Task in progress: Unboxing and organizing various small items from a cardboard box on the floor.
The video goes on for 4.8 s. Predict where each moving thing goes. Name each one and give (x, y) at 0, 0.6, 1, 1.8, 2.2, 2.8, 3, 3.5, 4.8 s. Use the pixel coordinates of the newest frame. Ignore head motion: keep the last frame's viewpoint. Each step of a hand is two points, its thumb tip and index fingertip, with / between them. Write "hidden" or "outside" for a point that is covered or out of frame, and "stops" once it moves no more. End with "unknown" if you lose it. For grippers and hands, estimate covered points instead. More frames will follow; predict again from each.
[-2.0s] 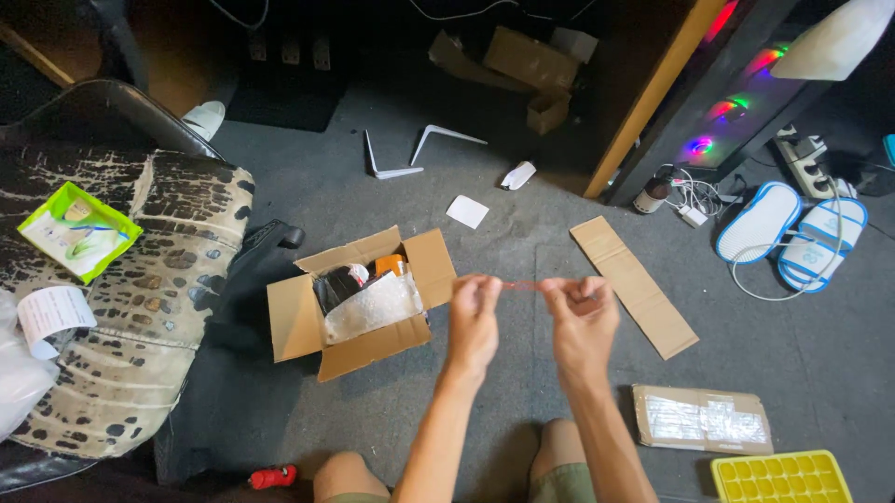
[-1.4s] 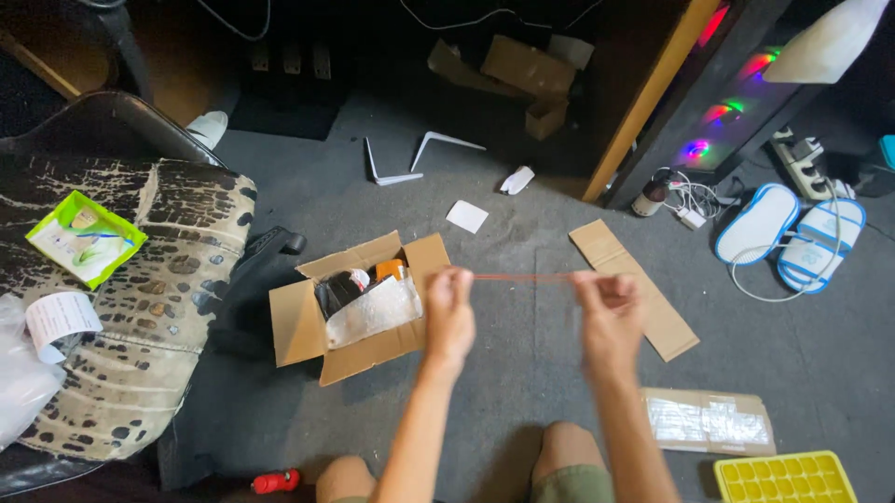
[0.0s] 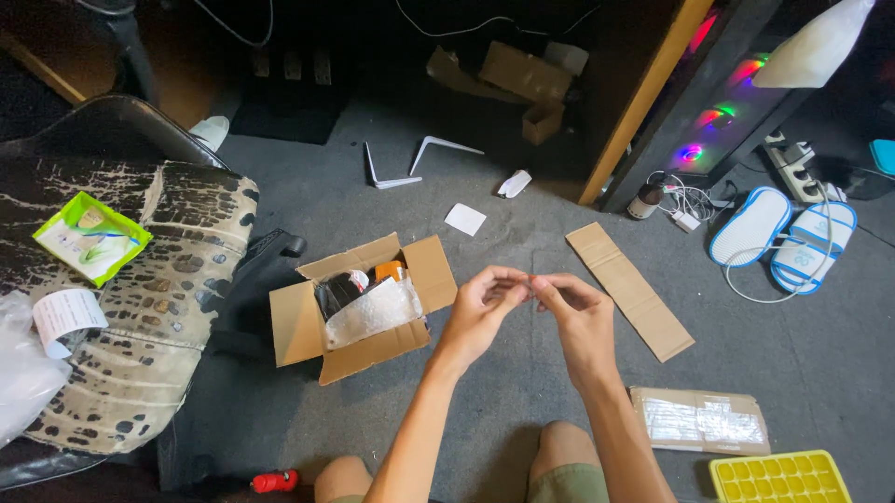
red rubber band: (530, 288) (510, 292) (495, 312) (483, 346) (376, 312) (352, 324) (345, 328) stops
white paper with cartoon print: (464, 218) (464, 218) (464, 218) (464, 218) (464, 218) (464, 218) (464, 218) (464, 218) (483, 312)
left hand: (521, 287)/(523, 278) (487, 293)/(491, 300) (468, 314)/(472, 321) (472, 334)/(476, 340) (376, 308)/(381, 307) (457, 343)/(461, 334) (481, 347)/(474, 318) (498, 368)/(471, 313) (445, 287)/(465, 291)
right hand: (537, 284)/(531, 283) (534, 294)/(532, 293) (523, 317)/(522, 315) (500, 354)/(497, 355) (489, 357)/(479, 354) (500, 318)/(494, 319) (484, 283)/(484, 282) (461, 223)/(470, 202) (505, 307)/(503, 300)

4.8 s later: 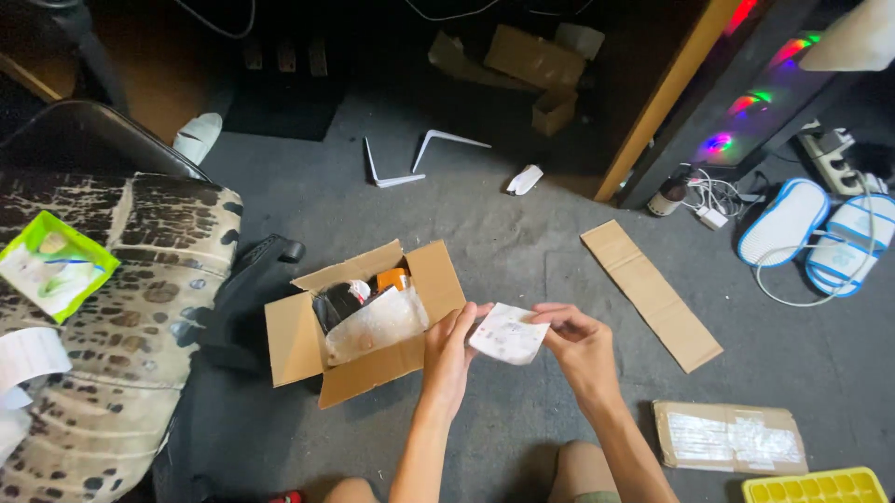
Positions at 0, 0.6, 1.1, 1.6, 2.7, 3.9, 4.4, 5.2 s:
white paper with cartoon print: (509, 334) (521, 301) (541, 310) (541, 332) (555, 396) (565, 422) (550, 422) (556, 422)
left hand: (468, 307)/(489, 309) (483, 290)/(463, 271) (556, 286)/(555, 225) (511, 317)/(507, 302) (516, 361)/(517, 355) (511, 414)/(515, 375) (516, 380)/(539, 399) (514, 327)/(526, 320)
right hand: (536, 329)/(534, 321) (572, 322)/(577, 286) (584, 326)/(581, 311) (584, 351)/(574, 357) (613, 407)/(600, 409) (624, 423)/(620, 438) (602, 434)/(602, 441) (610, 433)/(611, 449)

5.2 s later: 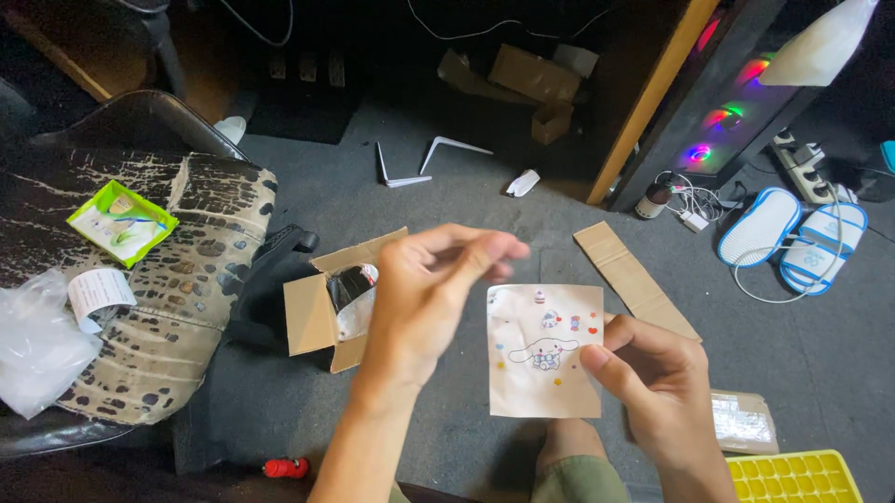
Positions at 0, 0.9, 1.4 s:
white paper with cartoon print: (545, 351) (543, 342) (577, 318)
left hand: (502, 240)/(514, 243) (523, 269)/(511, 250) (527, 269)/(531, 264)
right hand: (590, 354)/(591, 369) (584, 345)/(583, 360) (612, 327)/(606, 339)

